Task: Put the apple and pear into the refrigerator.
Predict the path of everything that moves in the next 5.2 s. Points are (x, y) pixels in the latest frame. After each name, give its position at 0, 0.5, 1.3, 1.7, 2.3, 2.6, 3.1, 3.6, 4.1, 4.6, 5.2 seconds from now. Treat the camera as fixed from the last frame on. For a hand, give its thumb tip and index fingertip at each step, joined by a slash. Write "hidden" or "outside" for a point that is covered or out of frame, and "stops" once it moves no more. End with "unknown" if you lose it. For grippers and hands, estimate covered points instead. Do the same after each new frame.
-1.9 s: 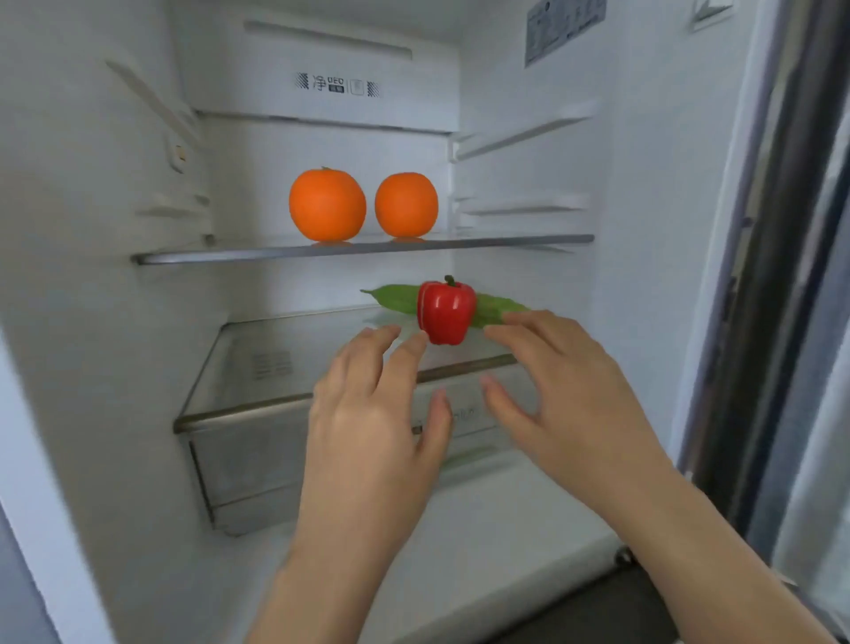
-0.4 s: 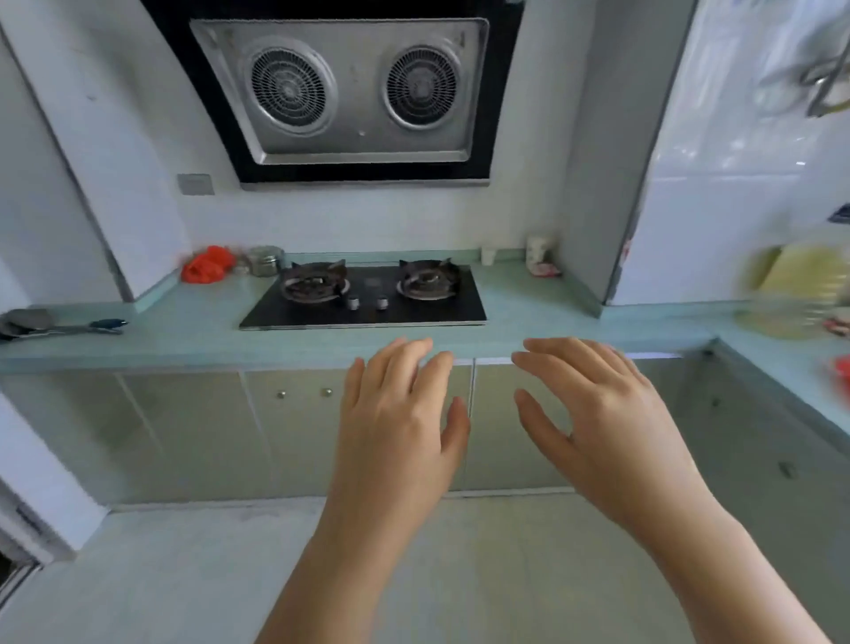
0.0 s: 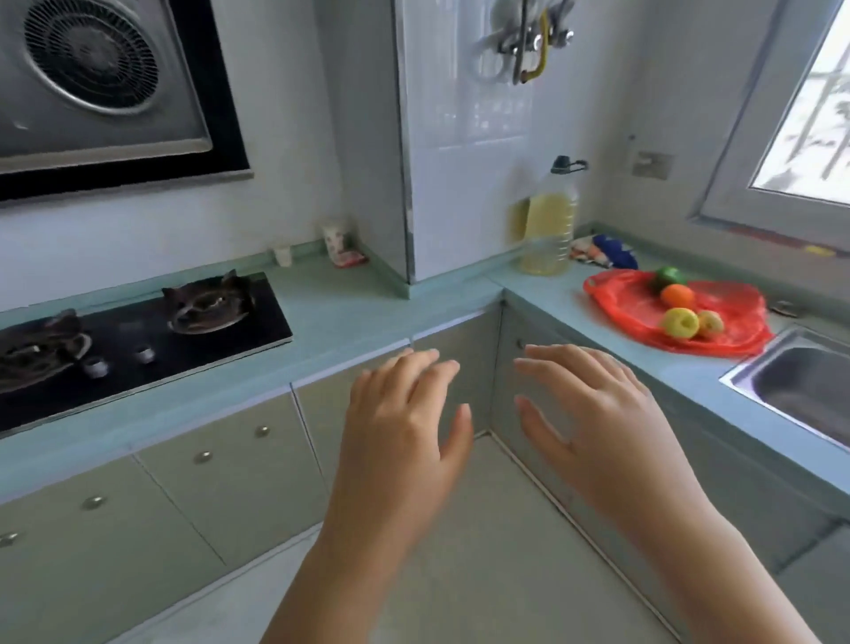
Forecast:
yellow apple: (680, 323) (680, 323) (680, 323) (680, 323) (680, 323) (664, 316) (660, 292) (710, 278) (837, 323) outside hidden
tan potato-like pear: (709, 324) (709, 324) (709, 324) (709, 324) (709, 324) (689, 313) (693, 309) (759, 300) outside outside hidden
left hand: (460, 399)/(451, 364) (599, 292)/(597, 281) (676, 298)/(680, 287) (677, 307)/(681, 296) (683, 324)/(682, 298) (672, 320)/(661, 297) (669, 297)/(656, 274) (713, 278)/(712, 261) (823, 323)/outside outside unknown
right hand: (527, 396)/(517, 370) (647, 290)/(648, 285) (725, 315)/(727, 305) (705, 322)/(710, 310) (706, 331)/(703, 311) (685, 314)/(694, 298) (684, 305)/(698, 291) (738, 292)/(768, 277) outside outside unknown

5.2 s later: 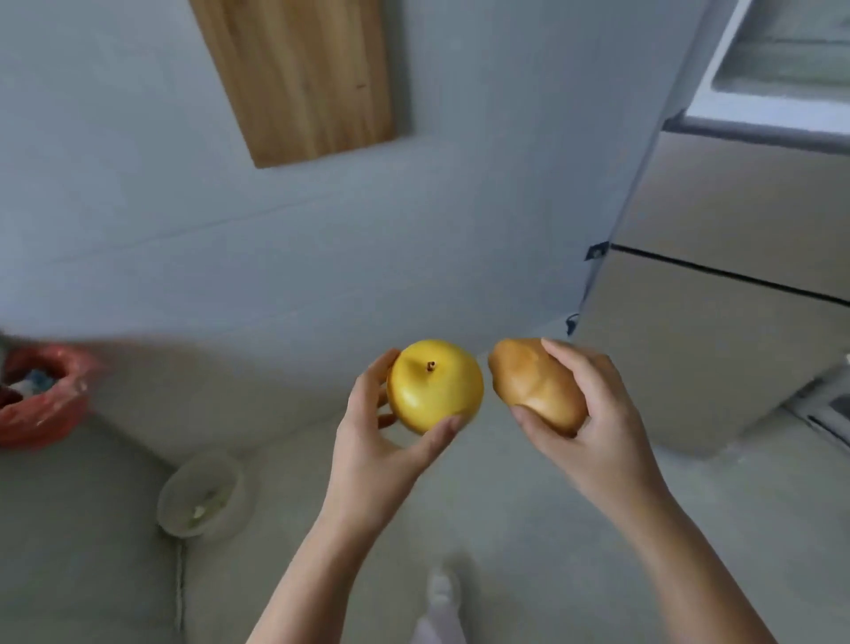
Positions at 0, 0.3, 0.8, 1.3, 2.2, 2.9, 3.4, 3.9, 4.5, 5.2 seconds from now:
yellow apple: (436, 386) (589, 263) (830, 189) outside outside outside outside outside outside outside
tan potato-like pear: (537, 384) (692, 271) outside outside outside outside outside outside outside outside
left hand: (461, 428)/(408, 350) (612, 277)/(579, 220) outside/(835, 144) outside outside outside outside outside outside (817, 48)/(816, 26)
right hand: (518, 408)/(533, 341) (662, 284)/(706, 224) outside outside outside outside outside outside outside (838, 37)/(835, 33)

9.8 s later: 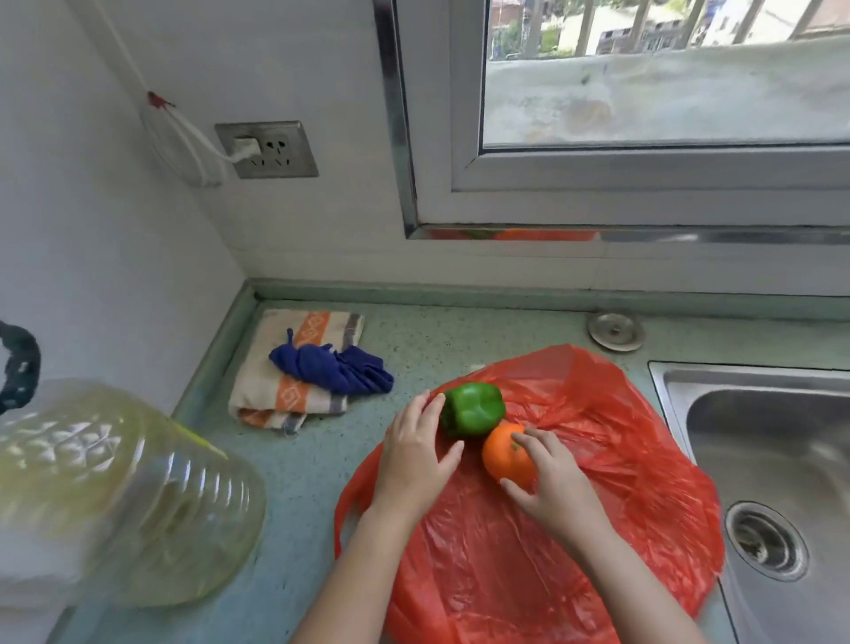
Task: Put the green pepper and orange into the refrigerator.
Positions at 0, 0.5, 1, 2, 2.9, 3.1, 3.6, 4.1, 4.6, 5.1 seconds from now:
green bell pepper: (473, 409) (478, 407) (483, 402) (782, 632) hidden hidden hidden hidden hidden hidden
small flattened orange: (510, 453) (507, 452) (522, 453) outside hidden hidden hidden hidden hidden hidden
left hand: (462, 437)/(440, 387) (486, 422)/(462, 368) (495, 426)/(466, 371) outside/(783, 554) unknown
right hand: (501, 479)/(512, 431) (487, 468)/(506, 415) (500, 470)/(524, 410) outside unknown

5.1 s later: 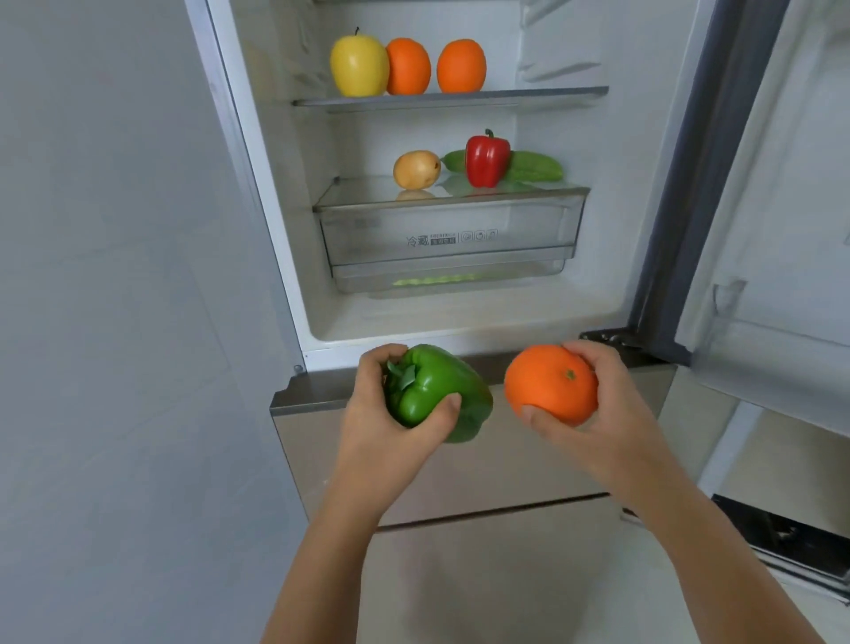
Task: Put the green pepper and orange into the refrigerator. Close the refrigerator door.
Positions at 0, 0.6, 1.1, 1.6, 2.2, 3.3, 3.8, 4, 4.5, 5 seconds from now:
green bell pepper: (438, 392) (398, 203) (385, 148) (382, 165) stops
small flattened orange: (551, 385) (495, 171) (504, 59) (516, 61) (515, 75) stops
left hand: (462, 400)/(421, 354) (412, 194)/(390, 161) (398, 130)/(366, 104) (398, 154)/(368, 125) (401, 163)/(368, 132) (402, 167)/(364, 133) (438, 267)/(429, 239) (472, 310)/(466, 283) (633, 402)/(619, 363) outside
right hand: (520, 411)/(561, 340) (471, 183)/(505, 127) (488, 66)/(514, 8) (499, 58)/(513, 25) (500, 74)/(513, 42) (483, 97)/(487, 75) (481, 250)/(485, 236) (509, 299)/(516, 286) (692, 411)/(687, 382) outside

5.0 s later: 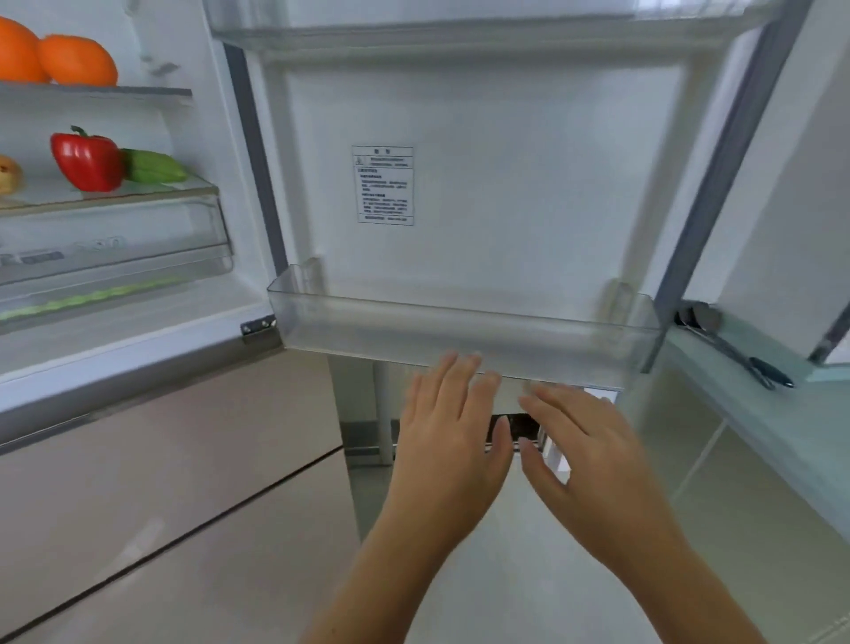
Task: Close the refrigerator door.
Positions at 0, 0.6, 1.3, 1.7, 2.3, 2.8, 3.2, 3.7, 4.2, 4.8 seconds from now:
upper refrigerator door: (485, 159) (485, 159) (458, 155) (460, 160) (325, 153) (164, 201) (34, 183) (11, 170) (37, 173) (61, 179)
left hand: (503, 416)/(492, 371) (633, 377)/(618, 336) (620, 448)/(617, 382) (517, 581)/(502, 481) outside unknown
right hand: (524, 434)/(523, 401) (673, 431)/(676, 392) (671, 500)/(654, 445) outside/(593, 576) unknown

